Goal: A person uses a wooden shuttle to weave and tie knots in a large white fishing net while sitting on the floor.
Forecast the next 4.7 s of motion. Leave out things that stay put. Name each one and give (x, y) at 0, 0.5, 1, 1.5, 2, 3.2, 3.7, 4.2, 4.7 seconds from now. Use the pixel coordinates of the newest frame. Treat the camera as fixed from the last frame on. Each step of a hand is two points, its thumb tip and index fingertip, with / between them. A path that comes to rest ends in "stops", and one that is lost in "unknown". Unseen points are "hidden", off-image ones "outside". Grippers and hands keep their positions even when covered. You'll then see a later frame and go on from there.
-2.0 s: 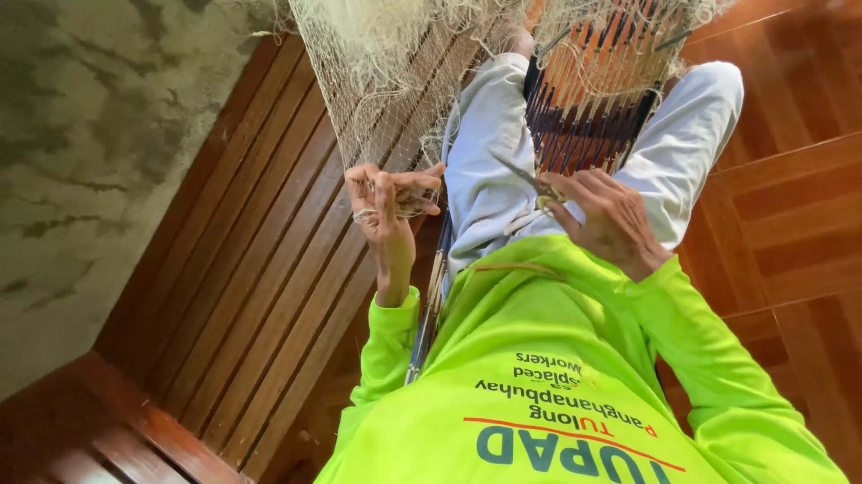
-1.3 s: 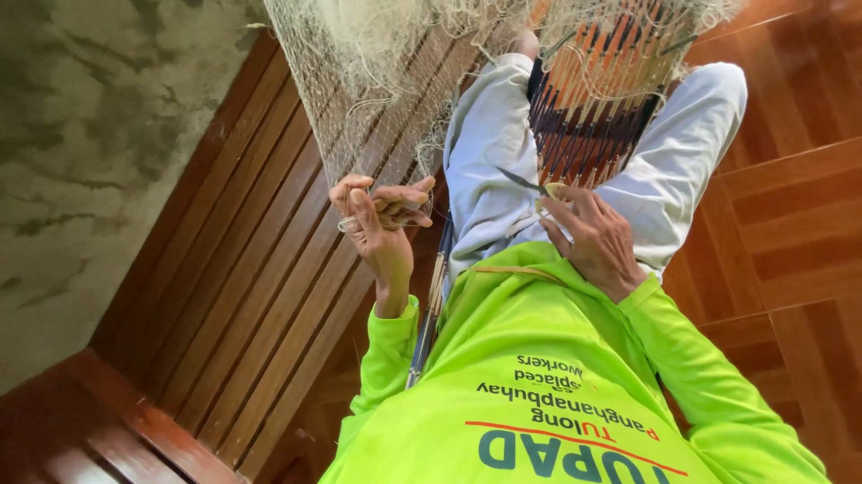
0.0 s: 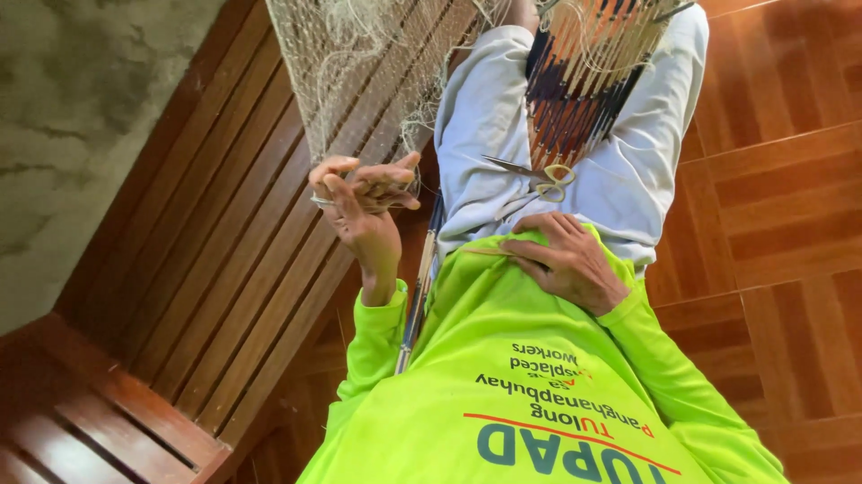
wooden netting shuttle: (501, 251) (654, 192) (839, 147) hidden hidden (568, 124) (571, 120) (568, 116) (568, 112)
white fishing net: (366, 54) (363, 36) (393, 19) (403, 18) outside outside outside outside outside
left hand: (317, 184)/(347, 167) (319, 201)/(348, 172) (343, 202)/(365, 161) (356, 192)/(391, 168) (360, 188)/(397, 180) (370, 165)/(391, 205) (420, 178)/(405, 204) (394, 158)/(404, 181) (388, 154)/(435, 151)
right hand: (513, 254)/(505, 245) (634, 208)/(609, 201) (819, 178)/(824, 174) (508, 175)/(482, 176) (519, 134)/(486, 140) (554, 122)/(541, 138) (555, 121)/(542, 137) (551, 120)/(538, 136) (549, 116)/(536, 132)

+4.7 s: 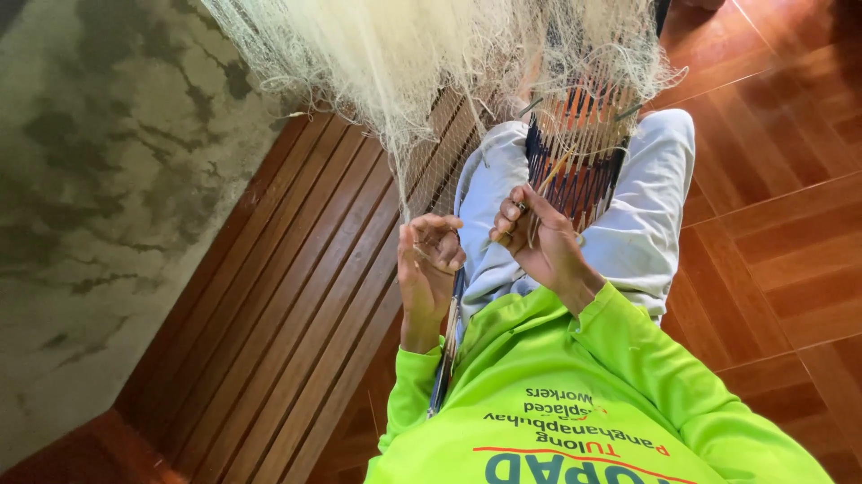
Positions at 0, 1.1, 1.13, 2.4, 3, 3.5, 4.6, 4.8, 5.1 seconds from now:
wooden netting shuttle: (548, 180) (541, 187) (541, 187) (549, 181) (549, 182) (552, 191) (624, 305) (518, 326) (489, 281)
white fishing net: (404, 74) (406, 90) (406, 90) (408, 80) (410, 86) (406, 91) (397, 115) (400, 109) (403, 107)
left hand: (398, 226)/(436, 221) (398, 243)/(427, 256) (398, 244)/(427, 258) (414, 236)/(420, 251) (415, 241)/(426, 253) (415, 246)/(424, 259) (405, 252)/(417, 269) (405, 250)/(418, 269) (398, 247)/(413, 268)
right hand: (531, 185)/(521, 198) (527, 190)/(516, 201) (527, 190)/(516, 201) (531, 186)/(520, 199) (530, 189)/(519, 200) (536, 193)/(510, 197) (628, 309)/(575, 339) (530, 322)/(504, 311) (513, 282)/(485, 258)

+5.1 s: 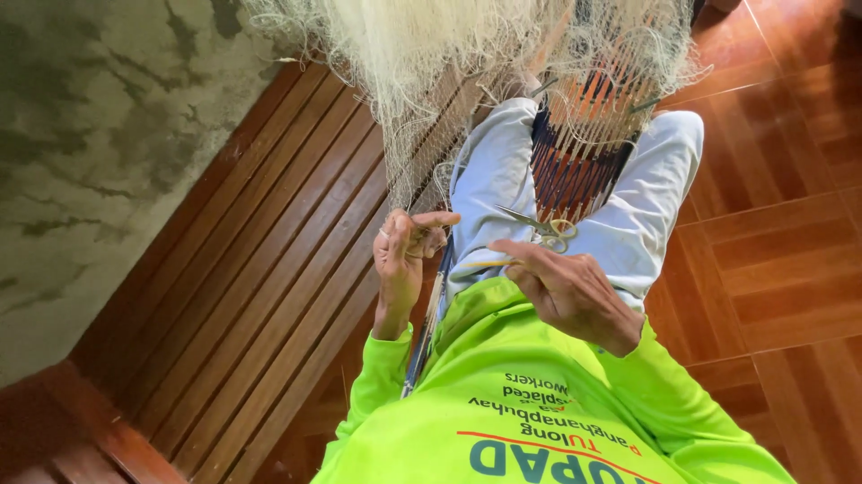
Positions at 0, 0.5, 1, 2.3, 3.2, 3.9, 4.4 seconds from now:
wooden netting shuttle: (490, 265) (478, 222) (467, 209) (470, 223) (464, 223) (473, 219) (472, 217)
right hand: (516, 268)/(489, 240) (507, 221)/(481, 205) (502, 213)/(479, 201) (501, 224)/(483, 215) (497, 228)/(479, 216) (506, 227)/(484, 212) (495, 224)/(477, 213)

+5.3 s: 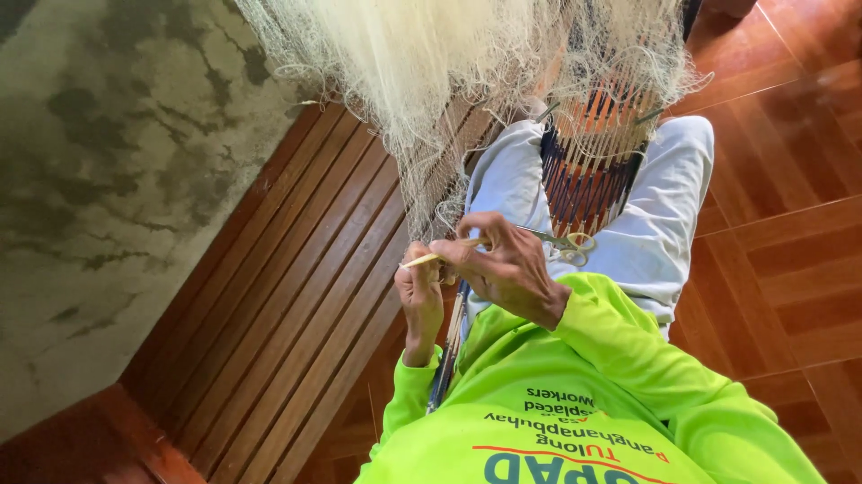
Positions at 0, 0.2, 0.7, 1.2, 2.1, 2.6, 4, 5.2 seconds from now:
wooden netting shuttle: (438, 254) (442, 276) (424, 369) (449, 297) (403, 378) (461, 261) (441, 247) (484, 286)
left hand: (410, 256)/(434, 276) (406, 250)/(436, 274) (399, 251)/(420, 273) (408, 248)/(420, 270) (406, 245)/(429, 248) (389, 241)/(409, 271) (404, 238)/(439, 247) (410, 243)/(411, 269)
right hand: (451, 254)/(434, 245) (434, 269)/(425, 265) (431, 356)/(408, 355) (462, 317)/(444, 300) (427, 388)/(404, 385) (492, 254)/(482, 257) (451, 253)/(444, 240) (473, 278)/(453, 260)

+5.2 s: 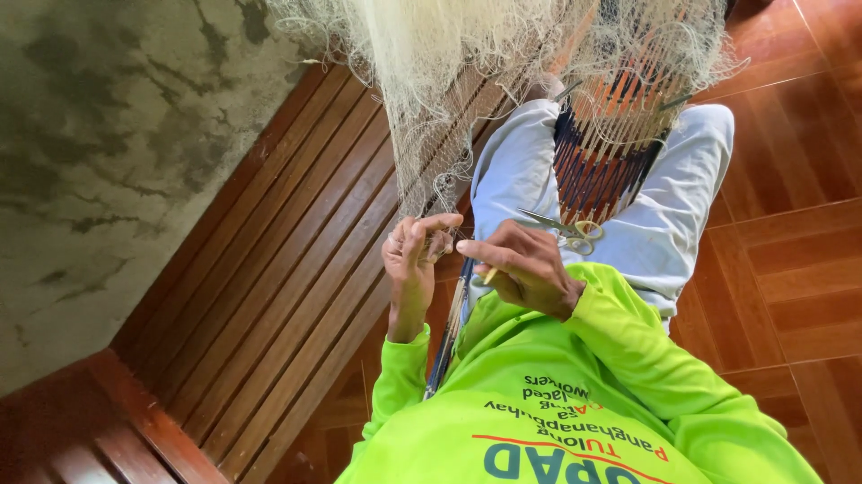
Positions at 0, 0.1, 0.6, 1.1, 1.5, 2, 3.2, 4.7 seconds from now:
wooden netting shuttle: (490, 274) (499, 282) (531, 321) (592, 306) (520, 261) (508, 294) (503, 297) (491, 223)
left hand: (414, 226)/(413, 253) (413, 225)/(420, 253) (405, 220)/(432, 242) (401, 219)/(435, 234) (402, 219)/(433, 236) (400, 219)/(434, 235) (404, 214)/(439, 233) (435, 228)/(416, 258)
right hand: (480, 266)/(460, 246) (483, 274)/(461, 249) (515, 344)/(487, 311) (597, 311)/(555, 281) (514, 266)/(478, 252) (497, 296)/(480, 289) (496, 293)/(482, 287) (507, 234)/(486, 219)

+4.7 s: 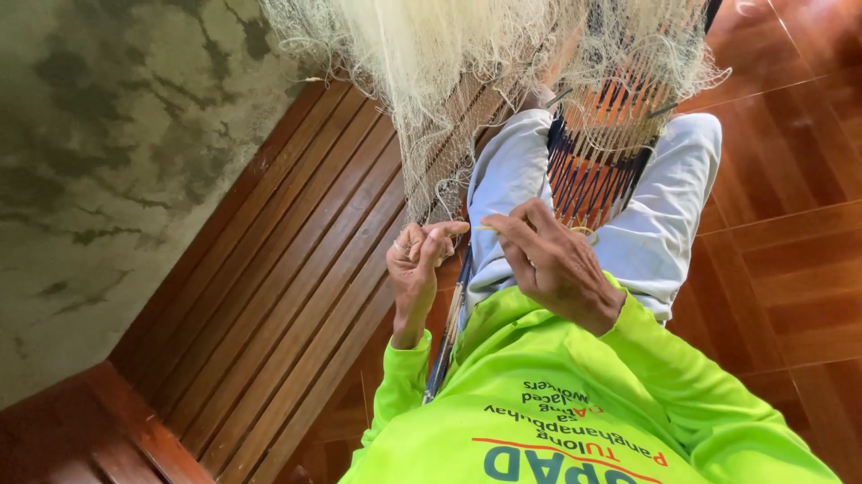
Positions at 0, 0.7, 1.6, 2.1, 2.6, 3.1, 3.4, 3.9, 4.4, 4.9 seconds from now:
wooden netting shuttle: (490, 227) (462, 235) (478, 280) (545, 223) (497, 304) (472, 317) (486, 326) (463, 351) (574, 243) (469, 245)
left hand: (435, 233)/(417, 263) (441, 234)/(423, 263) (467, 241)/(447, 273) (436, 238)/(432, 262) (437, 233)/(430, 260) (451, 233)/(429, 261) (440, 229)/(426, 259) (441, 227)/(431, 258) (417, 236)/(417, 252) (420, 241)/(422, 256)
right hand: (506, 238)/(485, 223) (484, 226)/(471, 227) (476, 286)/(459, 289) (520, 232)/(514, 223) (473, 305)/(449, 297) (459, 310)/(438, 302) (466, 319)/(443, 313) (453, 337)/(438, 333) (558, 241)/(544, 232) (485, 257)/(473, 248)

